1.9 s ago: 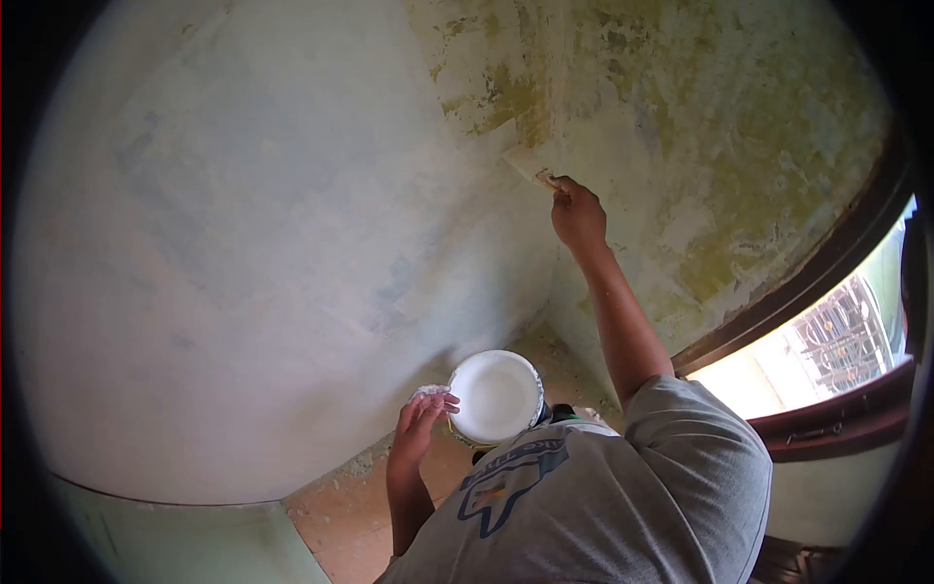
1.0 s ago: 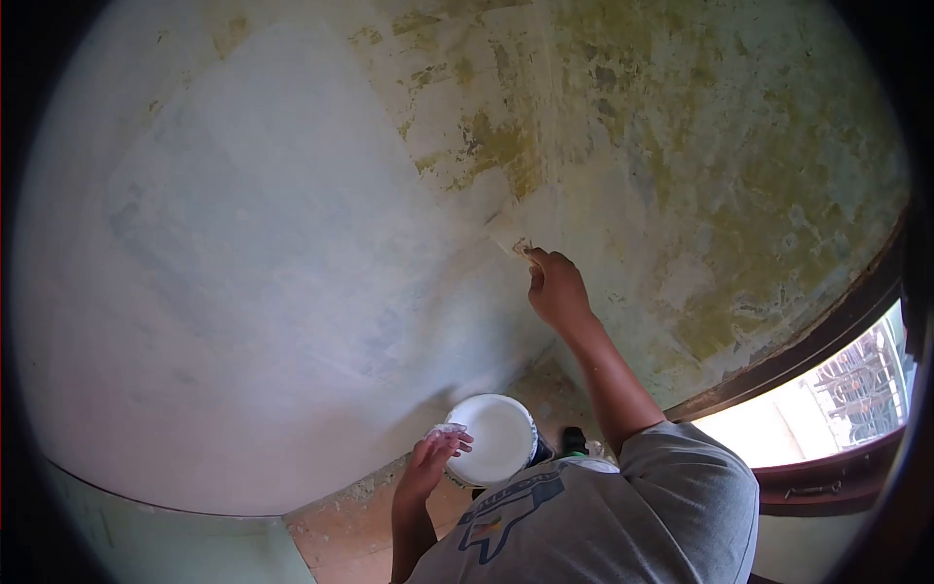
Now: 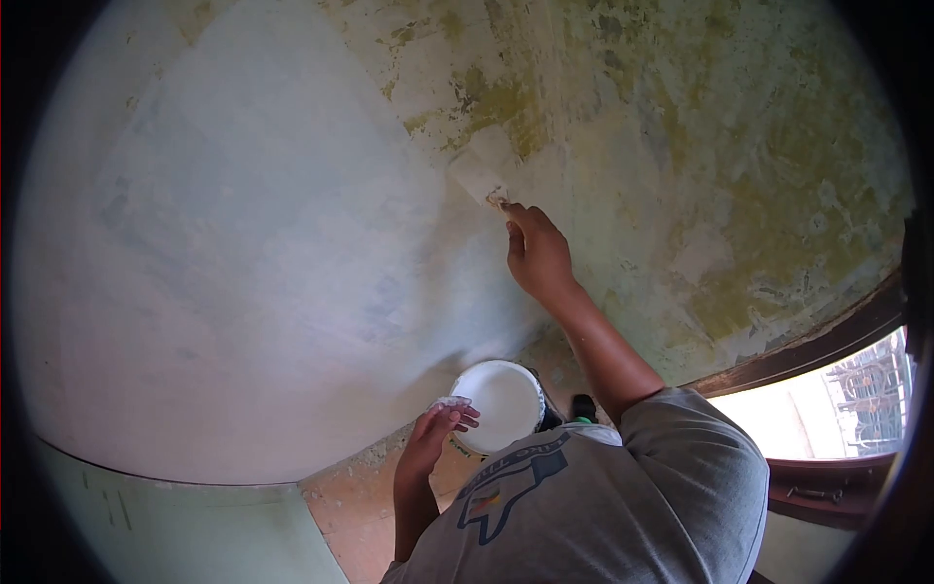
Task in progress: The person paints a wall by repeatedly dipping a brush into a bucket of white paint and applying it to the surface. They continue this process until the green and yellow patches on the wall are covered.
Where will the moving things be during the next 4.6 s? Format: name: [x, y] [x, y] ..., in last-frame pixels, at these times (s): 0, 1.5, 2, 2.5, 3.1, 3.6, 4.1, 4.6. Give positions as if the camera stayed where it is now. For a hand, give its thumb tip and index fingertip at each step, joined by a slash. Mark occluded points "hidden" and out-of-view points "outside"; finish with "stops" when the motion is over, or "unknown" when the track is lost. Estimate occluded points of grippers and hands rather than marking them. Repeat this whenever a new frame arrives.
paintbrush with orange-red handle: [492, 193] [542, 205] [518, 217] [515, 197] [498, 211] [496, 380] [509, 412] [521, 413]
small crumpled white rag: [452, 401] [452, 396] [453, 398] [455, 397] [428, 414] [449, 440] [463, 455] [428, 457]
left hand: [455, 414]/[470, 406] [458, 404]/[471, 400] [458, 407]/[469, 403] [460, 406]/[472, 400] [430, 415]/[448, 415] [459, 441]/[466, 444] [473, 456]/[472, 455] [429, 458]/[426, 454]
right hand: [515, 232]/[511, 210] [557, 231]/[550, 212] [532, 240]/[526, 219] [533, 236]/[526, 212] [520, 245]/[510, 222] [505, 379]/[504, 370] [507, 409]/[510, 406] [534, 413]/[529, 404]

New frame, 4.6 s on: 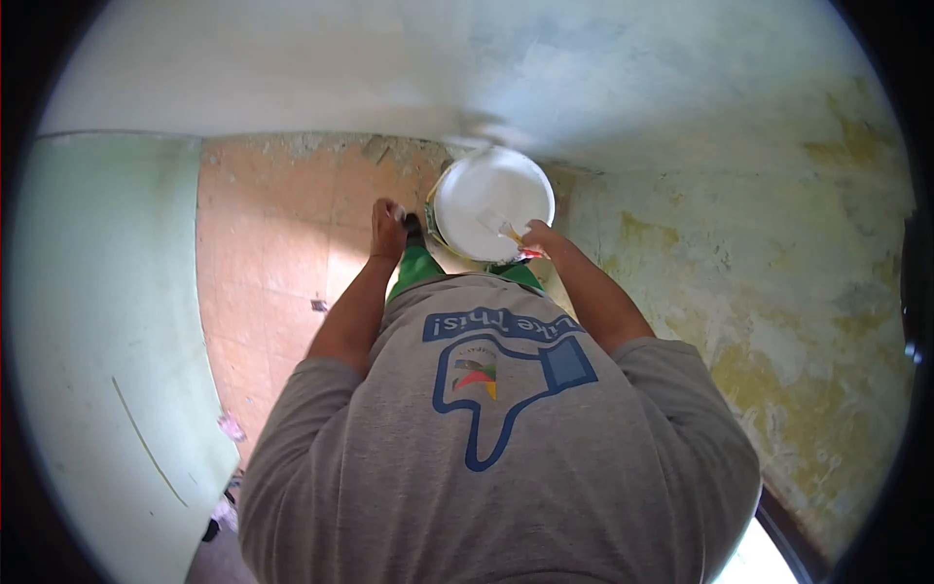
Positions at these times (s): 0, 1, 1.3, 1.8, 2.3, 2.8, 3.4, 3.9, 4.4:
paintbrush with orange-red handle: [509, 232] [538, 223] [596, 195] [810, 213] [829, 195] [810, 192] [837, 209] [835, 216] [827, 215]
small crumpled white rag: [397, 212] [435, 203] [450, 200] [572, 186] [620, 240] [615, 246] [604, 247] [597, 229] [608, 236]
left hand: [396, 213]/[398, 207] [416, 230]/[415, 221] [458, 218]/[460, 209] [587, 222]/[587, 200] [621, 271]/[623, 260] [623, 266]/[620, 258] [611, 268]/[607, 257] [608, 249]/[605, 241] [611, 256]/[608, 247]
right hand: [523, 246]/[521, 231] [548, 239]/[551, 230] [600, 214]/[591, 207] [789, 235]/[811, 230] [805, 221]/[827, 211] [791, 220]/[801, 209] [814, 230]/[828, 227] [815, 236]/[829, 232] [816, 231]/[827, 225]

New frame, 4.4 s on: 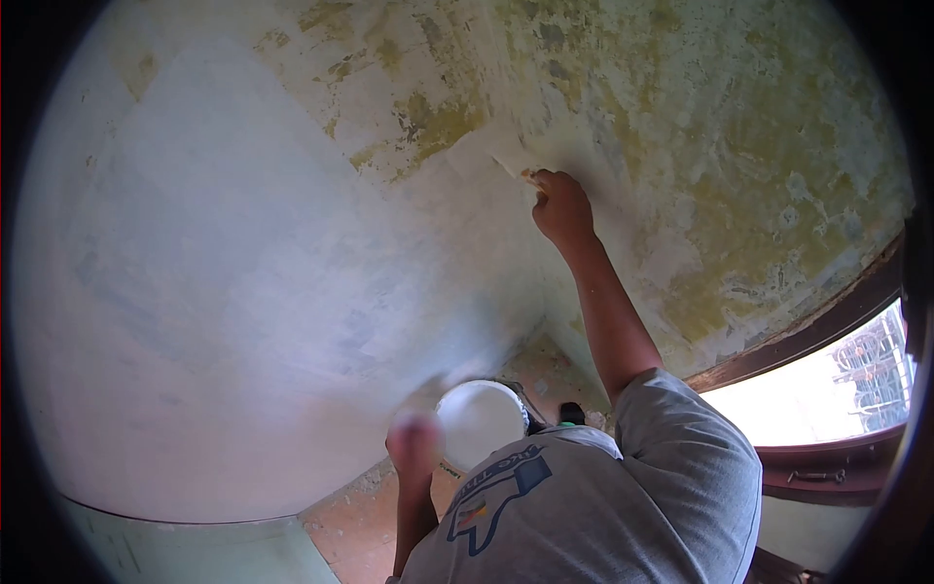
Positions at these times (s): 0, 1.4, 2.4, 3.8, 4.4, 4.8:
paintbrush with orange-red handle: [525, 174] [533, 172] [522, 206] [538, 200] [508, 172] [523, 210]
small crumpled white rag: [413, 420] [418, 418] [437, 425] [466, 401] [466, 405] [458, 406]
left hand: [428, 425]/[423, 423] [432, 422]/[430, 420] [454, 430]/[451, 428] [484, 408]/[480, 408] stops
right hand: [541, 191]/[536, 175] [536, 200]/[543, 186] [535, 224]/[539, 215] [554, 223]/[550, 212] [531, 202]/[528, 188] [543, 233]/[539, 216]

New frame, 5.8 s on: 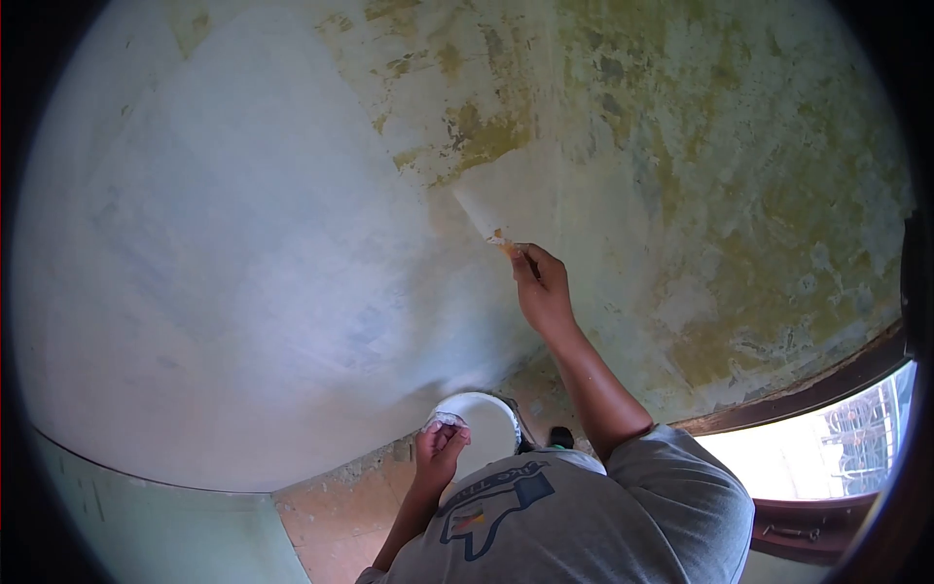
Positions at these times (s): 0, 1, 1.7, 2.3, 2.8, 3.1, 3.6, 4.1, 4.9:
paintbrush with orange-red handle: [493, 234] [464, 228] [431, 202] [431, 213] [432, 219] [439, 230] [461, 253] [483, 212] [468, 187]
small crumpled white rag: [445, 420] [416, 438] [414, 436] [417, 440] [413, 444] [414, 446] [420, 443] [428, 441] [441, 437]
left hand: [466, 430]/[461, 429] [438, 449]/[434, 445] [438, 447]/[432, 445] [439, 450]/[435, 448] stops
right hand: [515, 258]/[517, 252] [471, 250]/[474, 231] [452, 238]/[441, 219] [445, 244]/[440, 232] [450, 235]/[447, 227] [458, 242]/[452, 234] [473, 262]/[471, 252] [494, 234]/[489, 224] [487, 215]/[485, 202]

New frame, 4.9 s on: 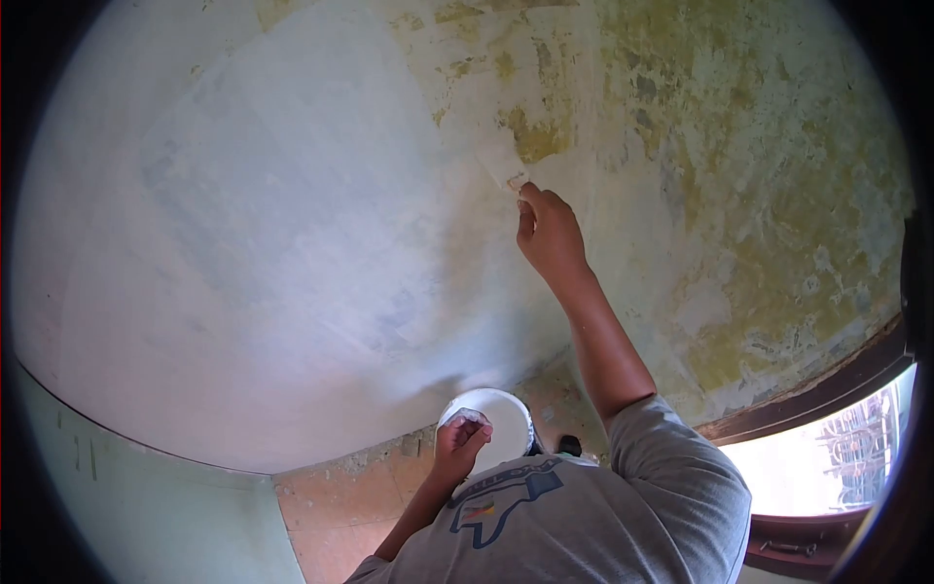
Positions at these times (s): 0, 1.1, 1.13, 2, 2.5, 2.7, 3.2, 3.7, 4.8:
paintbrush with orange-red handle: [515, 181] [535, 202] [538, 194] [520, 226] [526, 417] [516, 465] [531, 536] [563, 514] [532, 162]
small crumpled white rag: [466, 416] [461, 416] [457, 415] [437, 439] [443, 517] [437, 553] [454, 576] [464, 575] [482, 439]
left hand: [488, 428]/[485, 425] [483, 430]/[479, 429] [479, 429]/[476, 428] [452, 441]/[453, 445] [458, 517]/[457, 518] [453, 554]/[452, 557] [467, 582]/[470, 579] [473, 581]/[482, 578] [497, 443]/[502, 444]
right hand: [531, 207]/[529, 196] [541, 221]/[549, 198] [544, 216]/[553, 192] [536, 252]/[536, 235] [534, 428]/[536, 430] [525, 470]/[522, 475] [533, 531]/[536, 541] [572, 523]/[562, 527] [535, 184]/[522, 186]

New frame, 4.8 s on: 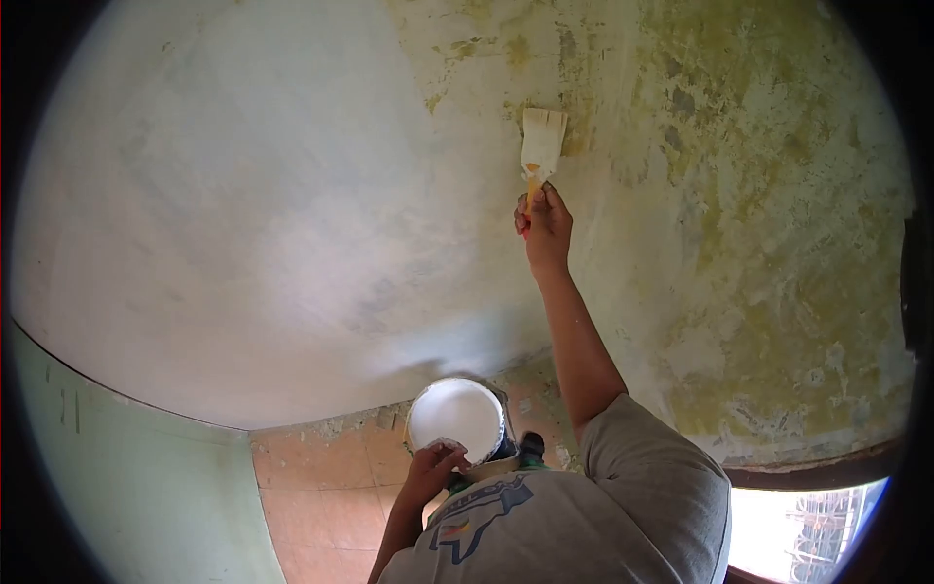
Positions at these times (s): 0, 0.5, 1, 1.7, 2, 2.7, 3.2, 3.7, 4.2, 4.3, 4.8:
paintbrush with orange-red handle: [537, 164] [534, 168] [554, 182] [543, 186] [534, 211] [536, 177] [555, 162] [570, 177] [544, 267] [521, 271] [438, 392]
small crumpled white rag: [444, 445] [417, 461] [410, 457] [416, 441] [416, 440] [389, 437] [397, 434] [411, 424] [403, 412] [401, 421] [393, 457]
left hand: [459, 452]/[463, 453] [439, 467]/[439, 475] [430, 466]/[432, 469] [431, 453]/[429, 459] [431, 453]/[429, 457] [397, 444]/[401, 449] [404, 438]/[405, 446] [419, 432]/[423, 438] [414, 418]/[418, 424] [410, 423]/[413, 429] [399, 457]/[401, 463]
right hand: [536, 189]/[522, 189] [527, 188]/[533, 180] [561, 213]/[573, 187] [552, 214]/[551, 198] [546, 226]/[543, 211] [553, 212]/[554, 200] [560, 205]/[568, 196] [578, 215]/[584, 199] [560, 278]/[563, 270] [535, 288]/[542, 285] [447, 388]/[449, 394]

